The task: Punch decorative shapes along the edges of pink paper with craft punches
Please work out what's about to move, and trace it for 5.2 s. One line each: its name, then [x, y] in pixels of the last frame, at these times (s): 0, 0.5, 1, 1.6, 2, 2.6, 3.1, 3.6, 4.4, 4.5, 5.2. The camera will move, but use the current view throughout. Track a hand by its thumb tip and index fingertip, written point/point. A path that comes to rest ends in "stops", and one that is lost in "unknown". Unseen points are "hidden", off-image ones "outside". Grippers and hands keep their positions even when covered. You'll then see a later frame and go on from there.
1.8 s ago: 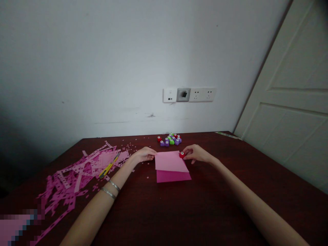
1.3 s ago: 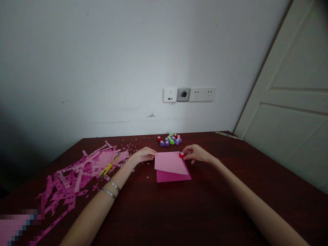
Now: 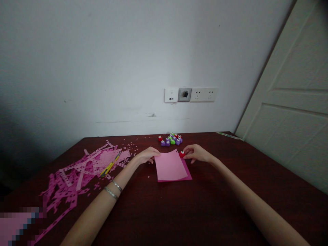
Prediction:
left hand: [163, 156]/[162, 158] [161, 154]/[160, 155] [162, 154]/[161, 155] [163, 155]/[161, 155] [163, 155]/[161, 156] [164, 156]/[164, 157] [163, 156]/[163, 156] [163, 156]/[163, 157] [164, 158]/[164, 158] [164, 160]/[165, 160] [175, 155]/[174, 157]

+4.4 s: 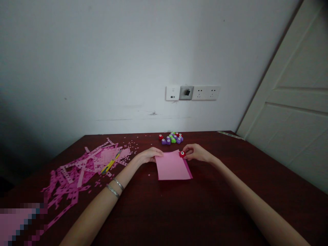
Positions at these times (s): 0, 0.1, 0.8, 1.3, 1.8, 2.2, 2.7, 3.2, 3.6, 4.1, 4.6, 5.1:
red craft punch: [182, 154] [181, 155] [181, 156] [181, 155] [185, 146] [186, 147] [185, 149] [185, 149] stops
left hand: [165, 156]/[165, 156] [165, 159]/[165, 159] [175, 154]/[174, 156] [175, 153]/[175, 156] [174, 155]/[174, 156] [174, 155]/[176, 155] [181, 154]/[182, 152] [169, 160]/[167, 156] [168, 162]/[166, 156] [168, 156]/[167, 157] [169, 155]/[170, 156] [170, 155]/[170, 156]
right hand: [184, 158]/[183, 154] [184, 159]/[183, 154] [183, 160]/[182, 155] [183, 160]/[182, 155] [188, 147]/[184, 149] [188, 147]/[185, 149] [188, 152]/[185, 147] [189, 154]/[184, 148] [189, 155]/[184, 150] [189, 155]/[186, 151] [186, 155]/[185, 151] [185, 155]/[184, 151]

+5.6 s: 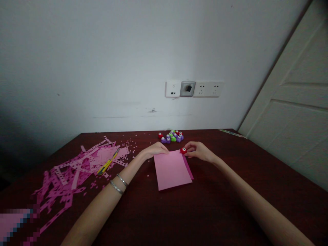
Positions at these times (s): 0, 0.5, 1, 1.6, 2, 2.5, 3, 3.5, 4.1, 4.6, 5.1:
light pink paper sheet: [172, 169] [172, 167] [172, 167] [172, 165] [172, 165] [171, 171] [171, 174] stops
red craft punch: [183, 151] [183, 152] [183, 152] [183, 155] [182, 154] [183, 155] [183, 157] [183, 159] stops
left hand: [169, 154]/[170, 154] [169, 152]/[169, 153] [168, 152]/[170, 152] [169, 153]/[169, 153] [169, 154]/[169, 154] [169, 155]/[169, 156] [178, 155]/[177, 156] [180, 156]/[181, 156] [178, 153]/[179, 153] [183, 180]/[178, 162] [183, 180]/[179, 161]
right hand: [185, 155]/[184, 151] [186, 156]/[184, 151] [186, 156]/[184, 152] [186, 158]/[182, 153] [185, 157]/[183, 153] [185, 159]/[183, 155] [185, 160]/[183, 156] [186, 162]/[183, 158] stops

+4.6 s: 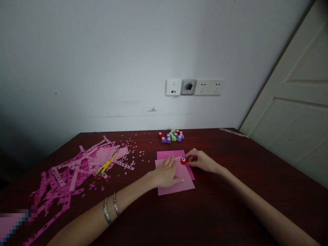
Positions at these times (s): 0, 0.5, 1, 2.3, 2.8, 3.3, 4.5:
left hand: [184, 181]/[179, 162] [184, 181]/[180, 161] [174, 157]/[174, 158] [184, 154]/[182, 162] [190, 160]/[183, 165] [187, 162]/[182, 163] [180, 166]/[177, 164]
right hand: [186, 163]/[183, 160] [187, 164]/[183, 159] [190, 155]/[191, 158] [184, 157]/[192, 167] [182, 160]/[192, 168] unknown

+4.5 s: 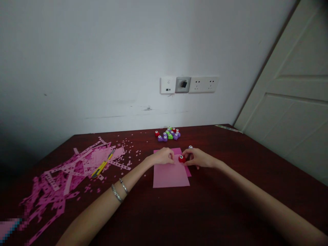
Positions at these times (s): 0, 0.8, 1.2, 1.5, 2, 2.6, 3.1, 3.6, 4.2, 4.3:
left hand: [176, 164]/[173, 162] [181, 156]/[174, 160] [184, 161]/[178, 161] [180, 159]/[179, 161] [180, 159]/[179, 160] [182, 159]/[178, 160] [176, 169]/[172, 162] [175, 165]/[172, 160] [169, 155]/[168, 156] [169, 155]/[168, 156]

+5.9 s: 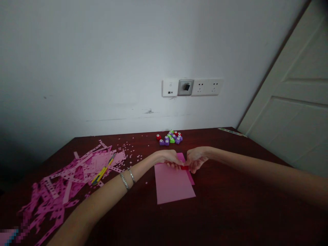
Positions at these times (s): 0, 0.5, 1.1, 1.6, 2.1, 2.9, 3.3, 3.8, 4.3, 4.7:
red craft punch: [184, 167] [185, 166] [184, 167] [185, 166] [183, 165] [187, 164] [198, 163] [201, 162] stops
left hand: [186, 168]/[180, 169] [185, 167]/[180, 167] [179, 166]/[181, 166] [183, 166]/[180, 168] [181, 158]/[174, 163] unknown
right hand: [184, 167]/[190, 170] [182, 169]/[185, 169] [180, 170]/[181, 169] [183, 168]/[186, 169] [187, 168]/[186, 163] [189, 167]/[184, 163] [200, 165]/[197, 162] [203, 164]/[200, 161] [204, 164]/[200, 160] [196, 158]/[196, 160]

